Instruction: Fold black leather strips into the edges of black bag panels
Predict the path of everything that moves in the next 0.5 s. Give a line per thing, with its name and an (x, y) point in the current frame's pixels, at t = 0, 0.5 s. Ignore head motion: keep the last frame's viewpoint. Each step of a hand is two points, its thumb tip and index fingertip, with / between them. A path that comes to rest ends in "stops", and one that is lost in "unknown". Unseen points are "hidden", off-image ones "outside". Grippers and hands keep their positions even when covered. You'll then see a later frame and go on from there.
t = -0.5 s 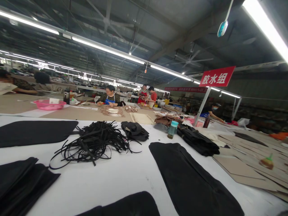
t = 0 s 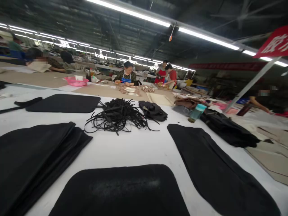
black leather bag panel with slit: (122, 194) (123, 211)

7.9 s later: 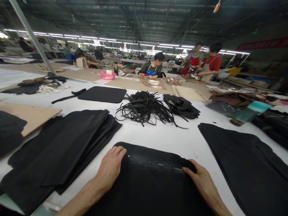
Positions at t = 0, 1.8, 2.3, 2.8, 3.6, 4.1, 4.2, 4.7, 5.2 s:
thin black leather strip: hidden hidden (153, 131) (170, 150) (166, 140) (164, 173) (163, 171) (160, 163) (159, 162)
thin black leather strip: hidden hidden (154, 133) (158, 147) (159, 132) stops
right hand: (185, 166)/(184, 162) (154, 125)/(153, 126) (170, 151)/(167, 153) unknown

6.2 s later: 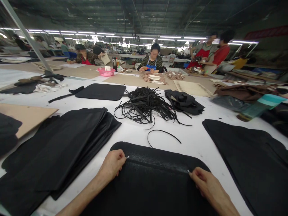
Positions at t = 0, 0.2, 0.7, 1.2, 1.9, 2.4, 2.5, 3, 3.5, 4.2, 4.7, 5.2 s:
thin black leather strip: (160, 130) (160, 130) (160, 130) (160, 130) (160, 130) (140, 137) (145, 152) (158, 161) (158, 159) (154, 160) (159, 160) (161, 160)
left hand: (124, 158)/(124, 163) (123, 158)/(123, 162) (131, 166)/(141, 161) (143, 174)/(157, 166) (125, 161)/(133, 157) (140, 152)/(144, 152) (136, 150)/(138, 156) (129, 152)/(129, 156) (125, 152)/(126, 155) (126, 151)/(126, 152) (124, 159)/(136, 154) (132, 162)/(150, 156)
right hand: (189, 173)/(195, 182) (190, 173)/(196, 181) (192, 177)/(183, 171) (169, 180)/(160, 166) (168, 159)/(166, 161) (157, 153)/(155, 157) (170, 155)/(169, 161) (188, 165)/(190, 171) (188, 165)/(191, 172) (189, 164)/(192, 170) stops

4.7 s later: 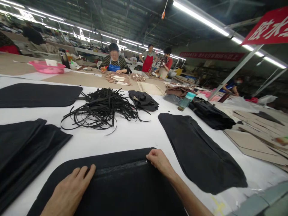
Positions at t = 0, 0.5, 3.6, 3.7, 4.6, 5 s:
black leather bag panel with slit: (117, 189) (117, 189) (117, 189) (117, 189) (106, 202) (113, 204)
left hand: (73, 183)/(94, 168) (83, 182)/(110, 164) unknown
right hand: (148, 156)/(149, 161) (149, 156)/(150, 161) (116, 160)/(120, 154) (116, 161)/(121, 155) (125, 144)/(127, 147) (124, 148)/(127, 150)

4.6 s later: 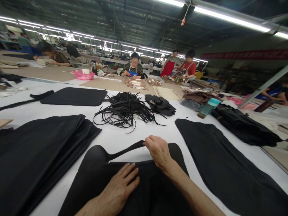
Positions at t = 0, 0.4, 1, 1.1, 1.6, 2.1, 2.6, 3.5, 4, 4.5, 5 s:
black leather bag panel with slit: (133, 185) (139, 187) (137, 187) (137, 187) (132, 190) (131, 189) (131, 189) (136, 188) (135, 187) (129, 191) (130, 188)
left hand: (127, 186)/(142, 181) (140, 169)/(146, 161) (147, 167)/(151, 169) (147, 167)/(150, 170) (116, 169)/(123, 170) (123, 167)/(125, 173) (123, 177)/(130, 173) (98, 179)/(114, 175) (95, 179)/(112, 173) (92, 169)/(101, 170) (108, 169)/(114, 170)
right hand: (145, 143)/(147, 145) (145, 145)/(148, 148) (159, 156)/(154, 153) (159, 166)/(153, 163) (152, 167)/(148, 171) (137, 169)/(135, 172) (135, 175)/(132, 173) (165, 176)/(160, 173) (170, 177)/(162, 168) (176, 173)/(169, 166) (123, 167)/(121, 168)

